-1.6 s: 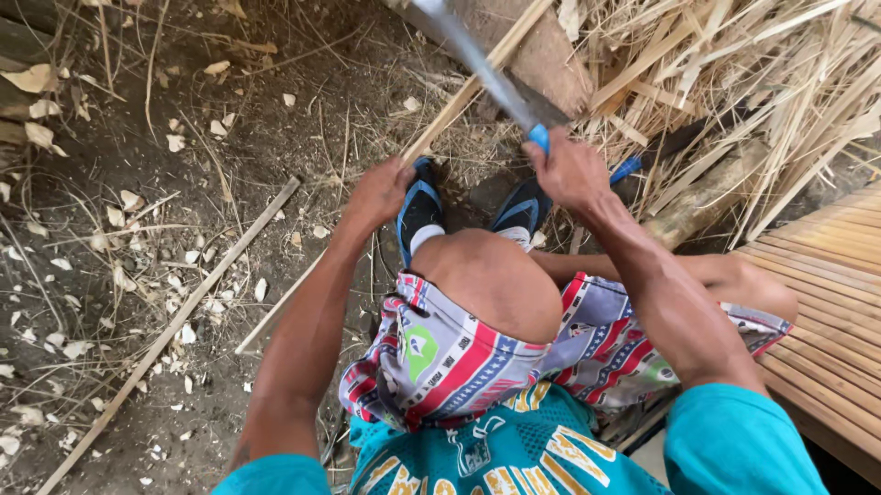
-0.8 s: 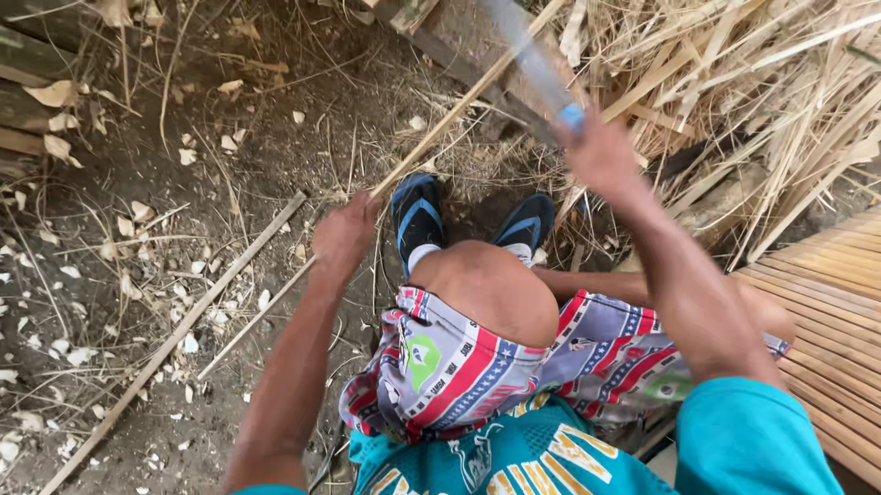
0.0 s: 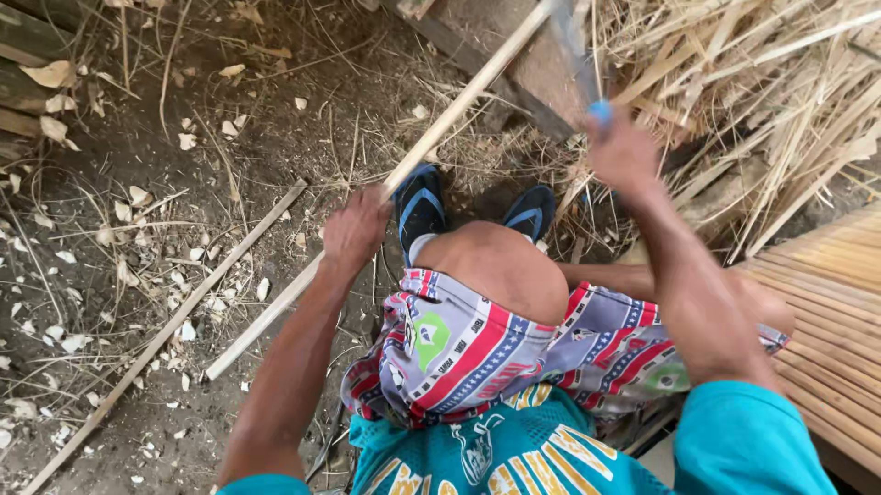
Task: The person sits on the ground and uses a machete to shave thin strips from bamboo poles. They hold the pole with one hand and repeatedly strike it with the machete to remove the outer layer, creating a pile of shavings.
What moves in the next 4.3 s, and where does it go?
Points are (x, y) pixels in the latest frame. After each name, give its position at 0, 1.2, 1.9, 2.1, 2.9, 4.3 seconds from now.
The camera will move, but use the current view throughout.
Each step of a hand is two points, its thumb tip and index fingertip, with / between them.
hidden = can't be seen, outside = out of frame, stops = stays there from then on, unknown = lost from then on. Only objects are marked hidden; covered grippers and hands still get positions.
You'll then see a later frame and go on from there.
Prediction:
blue-handled machete: (578, 62) (419, 150) (566, 48) (503, 67) (448, 136) (683, 36)
long bamboo strip: (385, 188) (401, 162) (414, 137) (418, 127) (403, 163) (339, 219)
left hand: (389, 203)/(373, 195) (399, 180)/(393, 189) (430, 135)/(418, 135) (429, 117)/(425, 117) (410, 167)/(412, 160) (342, 219)/(335, 229)
right hand: (585, 120)/(608, 122) (505, 179)/(528, 170) (577, 96)/(597, 108) (534, 127)/(559, 128) (523, 188)/(539, 172) (643, 101)/(647, 114)

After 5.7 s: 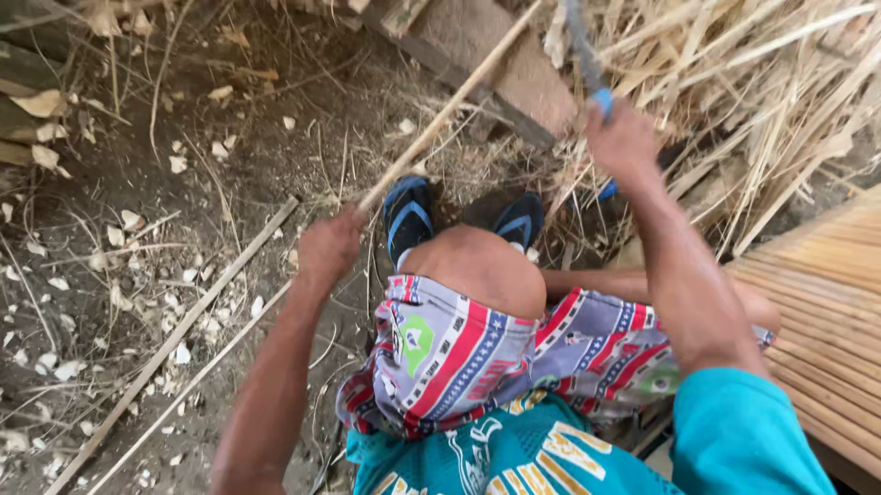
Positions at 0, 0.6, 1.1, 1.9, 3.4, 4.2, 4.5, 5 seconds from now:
blue-handled machete: (586, 58) (574, 70) (514, 77) (432, 133) (459, 110) (537, 61) (460, 91) (587, 41)
long bamboo strip: (355, 216) (354, 222) (381, 191) (374, 195) (371, 202) (355, 209) (372, 191) (376, 187)
left hand: (362, 212)/(360, 205) (356, 217)/(356, 197) (430, 151)/(421, 126) (405, 144)/(398, 146) (395, 198)/(378, 195) (365, 199)/(364, 198) (388, 176)/(379, 181) (396, 153)/(395, 165)
right hand: (583, 111)/(596, 119) (577, 125)/(591, 136) (535, 140)/(548, 141) (517, 164)/(538, 157) (517, 170)/(539, 161) (559, 118)/(576, 117) (501, 157)/(526, 155) (602, 92)/(616, 113)

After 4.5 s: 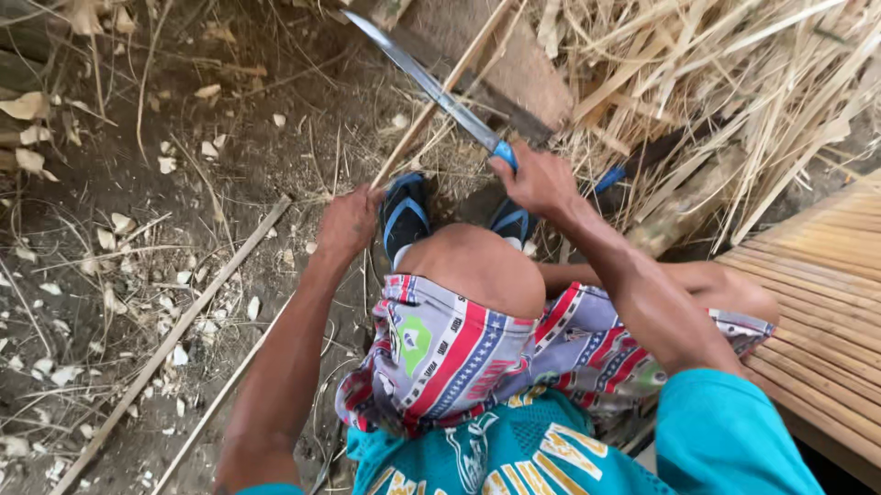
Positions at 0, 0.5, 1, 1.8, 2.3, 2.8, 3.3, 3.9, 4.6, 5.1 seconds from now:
blue-handled machete: (447, 102) (571, 52) (421, 136) (523, 69) (580, 49) (433, 170) (418, 168) (483, 101) (488, 90) (566, 77)
long bamboo strip: (362, 201) (367, 197) (352, 205) (343, 177) (337, 233) (347, 232) (362, 222) (353, 226) (361, 203) (364, 213)
left hand: (377, 186)/(370, 191) (385, 163)/(385, 175) (371, 194)/(363, 181) (396, 140)/(404, 128) (354, 223)/(342, 223) (357, 216)/(346, 222) (386, 207)/(382, 212) (373, 213)/(367, 209) (375, 190)/(379, 176) (386, 206)/(380, 178)
right hand: (489, 166)/(514, 164) (587, 101)/(602, 121) (500, 169)/(522, 157) (533, 122)/(549, 128) (575, 102)/(594, 114) (514, 186)/(538, 176) (500, 199)/(522, 188) (523, 175)/(544, 170) (511, 168)/(531, 165) (576, 128)/(595, 134)

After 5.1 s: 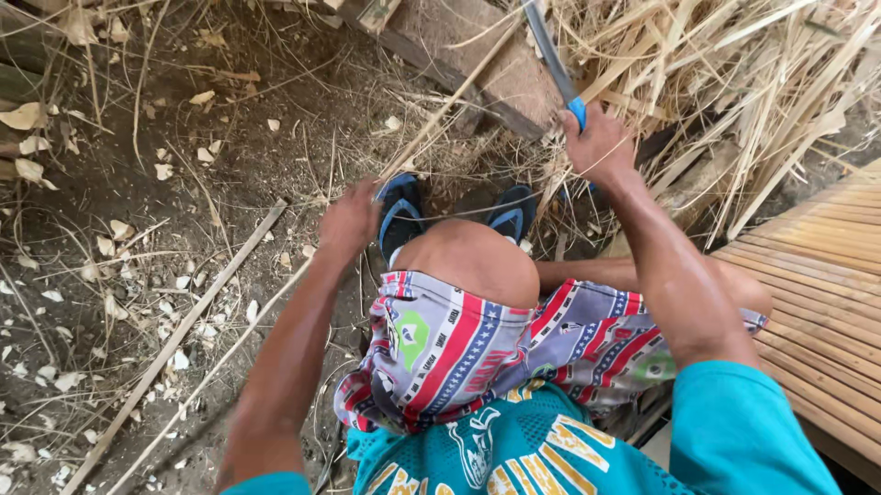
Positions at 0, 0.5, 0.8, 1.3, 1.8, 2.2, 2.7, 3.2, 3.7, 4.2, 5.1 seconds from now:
blue-handled machete: (555, 63) (425, 144) (551, 67) (480, 91) (415, 162) (446, 139) (418, 162) (573, 72) (614, 49) (437, 131) (453, 113)
long bamboo strip: (357, 210) (362, 209) (354, 228) (350, 216) (356, 216) (348, 226) (352, 204) (354, 220) (342, 232) (362, 216) (357, 211)
left hand: (378, 202)/(370, 174) (382, 194)/(374, 183) (375, 228)/(360, 198) (368, 213)/(366, 198) (375, 200)/(373, 211) (357, 227)/(352, 227) (378, 186)/(366, 185) (366, 210)/(358, 203) (357, 226)/(351, 227) (378, 199)/(379, 200) (375, 192)/(372, 193)
right hand: (566, 115)/(586, 120) (516, 168)/(523, 163) (564, 114)/(583, 120) (556, 139)/(573, 148) (497, 176)/(521, 162) (538, 156)/(553, 150) (501, 185)/(523, 178) (560, 134)/(580, 138) (599, 99)/(614, 109) (510, 167)/(531, 162) (526, 150)/(549, 146)

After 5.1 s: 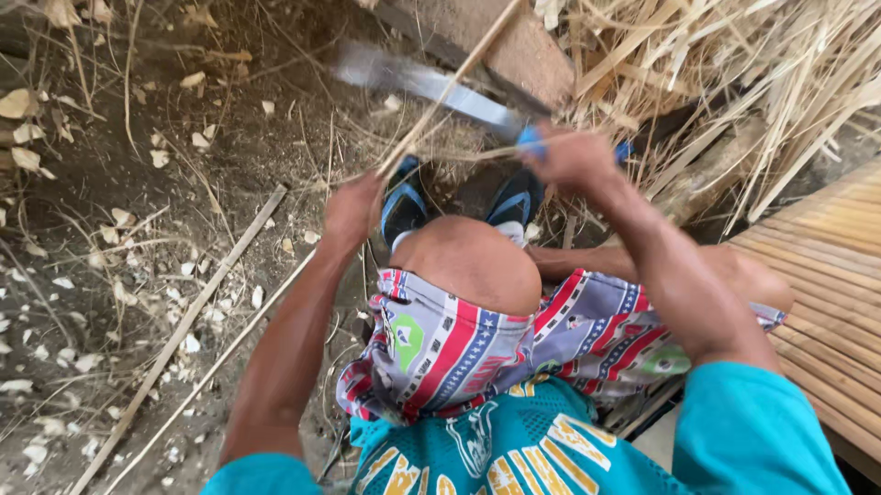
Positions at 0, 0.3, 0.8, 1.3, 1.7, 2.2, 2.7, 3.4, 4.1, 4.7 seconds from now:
blue-handled machete: (454, 99) (581, 48) (605, 42) (631, 33) (409, 169) (628, 23) (564, 30) (565, 44) (573, 47) (635, 11)
long bamboo strip: (357, 203) (352, 210) (334, 224) (338, 227) (362, 209) (338, 229) (337, 219) (341, 225) (354, 222) (356, 208)
left hand: (374, 183)/(372, 184) (368, 200)/(371, 190) (353, 211)/(349, 210) (355, 217)/(344, 223) (379, 190)/(376, 192) (348, 224)/(352, 220) (344, 214)/(340, 208) (354, 227)/(356, 204) (369, 214)/(362, 212) (377, 196)/(369, 192)
right hand: (531, 138)/(556, 133) (587, 86)/(604, 98) (591, 91)/(607, 107) (610, 85)/(627, 92) (491, 179)/(517, 165) (600, 79)/(615, 77) (561, 98)/(584, 93) (573, 108)/(582, 114) (589, 106)/(609, 101) (616, 63)/(642, 71)

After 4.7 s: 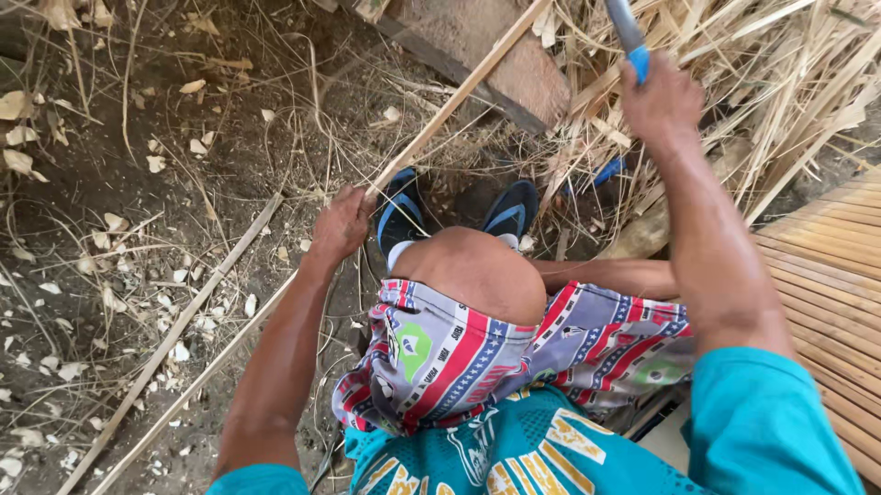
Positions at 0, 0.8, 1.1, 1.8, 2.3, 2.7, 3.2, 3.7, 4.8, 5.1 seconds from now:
blue-handled machete: (626, 30) (557, 59) (479, 72) (542, 35) (563, 28) (471, 59) (508, 60) (433, 118) (596, 25) (463, 64)
long bamboo strip: (352, 212) (347, 207) (348, 212) (320, 200) (340, 193) (329, 200) (358, 187) (356, 197) (333, 214) (349, 198)
left hand: (374, 200)/(365, 197) (371, 185)/(374, 190) (370, 189)/(371, 194) (338, 206)/(326, 193) (381, 173)/(379, 170) (364, 198)/(350, 188) (402, 151)/(398, 145) (377, 171)/(380, 167) (355, 190)/(346, 191) (377, 172)/(372, 191)
right hand: (609, 78)/(632, 87) (564, 120)/(589, 119) (527, 143)/(548, 136) (562, 92)/(581, 100) (572, 98)/(589, 111) (513, 135)/(536, 126) (527, 130)/(547, 122) (512, 153)/(535, 149) (600, 74)/(613, 92) (506, 143)/(529, 141)

